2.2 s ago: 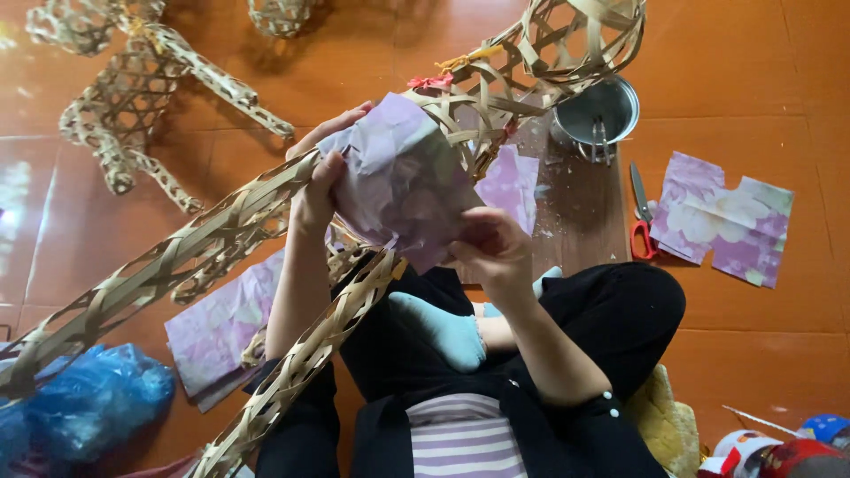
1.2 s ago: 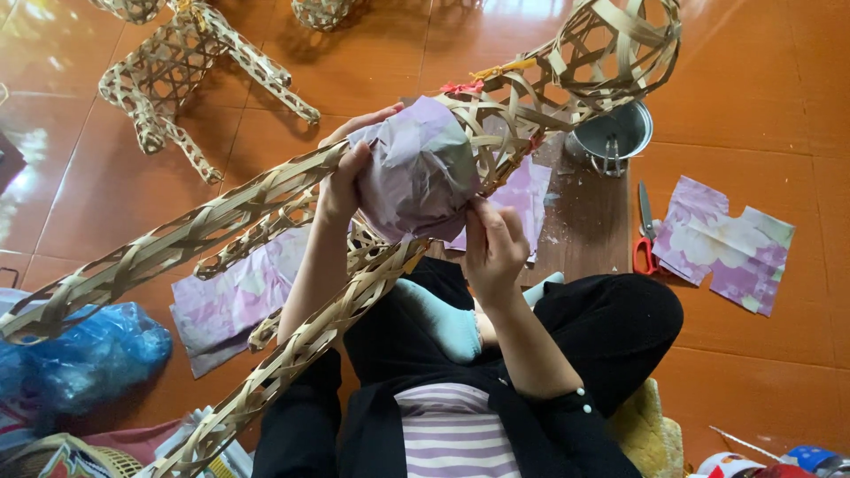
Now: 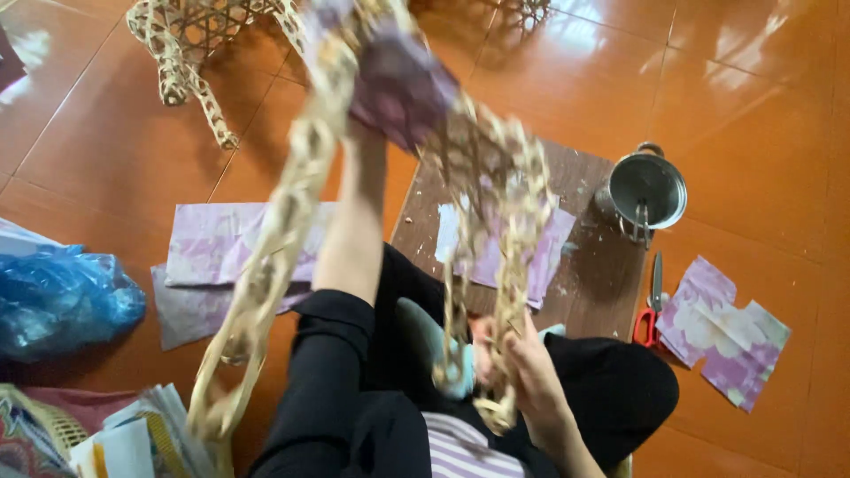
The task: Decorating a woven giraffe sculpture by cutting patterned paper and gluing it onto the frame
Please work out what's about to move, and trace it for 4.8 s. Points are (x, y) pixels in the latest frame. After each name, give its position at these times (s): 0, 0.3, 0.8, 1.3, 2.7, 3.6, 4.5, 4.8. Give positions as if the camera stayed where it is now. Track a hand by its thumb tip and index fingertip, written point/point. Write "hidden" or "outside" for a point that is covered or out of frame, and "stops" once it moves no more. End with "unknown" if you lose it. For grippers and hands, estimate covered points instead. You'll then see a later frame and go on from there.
woven bamboo giraffe with purple paper patch: (432, 126) (457, 188) (451, 99) (450, 133) (403, 226) stops
stack of white and patterned papers: (139, 441) (139, 441) (139, 441) (139, 441) (139, 441) (139, 441) outside outside
left hand: (390, 141)/(399, 141) (391, 154)/(405, 162) (411, 220)/(422, 216) (405, 188)/(428, 202) (273, 334)/(277, 340) (218, 460)/(209, 461) outside outside
right hand: (519, 336)/(500, 297) (522, 302)/(510, 296) (477, 190)/(478, 181) (475, 276)/(473, 269) (486, 270)/(488, 282) (454, 294)/(451, 295) (443, 280)/(441, 283) (444, 284)/(445, 286)

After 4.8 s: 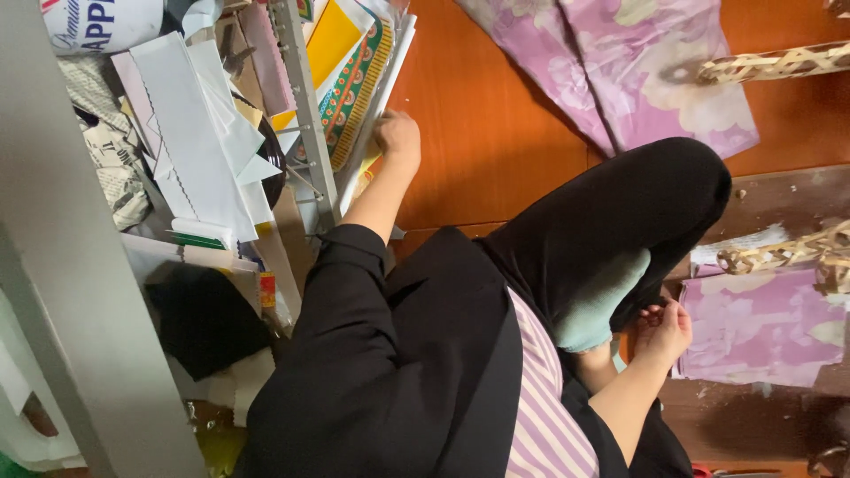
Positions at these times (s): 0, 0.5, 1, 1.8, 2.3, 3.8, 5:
yellow-covered booklet: (368, 166) hidden hidden (521, 155) (588, 215) (631, 268) (554, 144)
printed page with black-and-white pictures: hidden hidden hidden hidden (603, 204) (668, 278) (755, 413)
stack of white and patterned papers: (356, 86) (371, 66) (378, 54) (444, 79) stops
left hand: (396, 122)/(390, 122) (402, 109)/(397, 110) (405, 100)/(398, 88) (566, 73)/(574, 68) (565, 302)/(577, 303) (589, 218)/(599, 218) (615, 188)/(646, 168)
right hand: (676, 299)/(675, 299) (821, 415)/(757, 403) (785, 249)/(733, 254) (809, 271)/(789, 261) (614, 238)/(676, 213) (623, 221)/(625, 228) (812, 473)/(758, 464)

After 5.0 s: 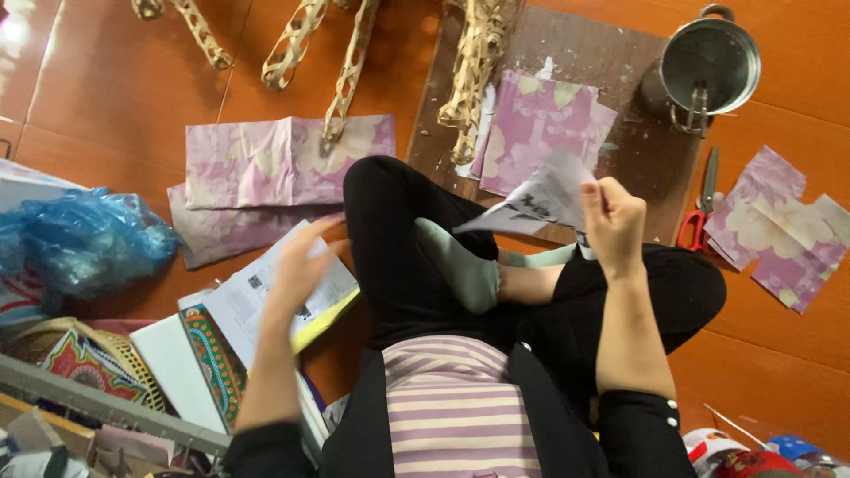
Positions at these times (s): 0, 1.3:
yellow-covered booklet: (286, 295) (278, 246)
printed page with black-and-white pictures: (538, 202) (448, 114)
left hand: (337, 254)/(330, 228) (469, 22)/(454, 47)
right hand: (586, 180)/(583, 209) (504, 21)/(507, 41)

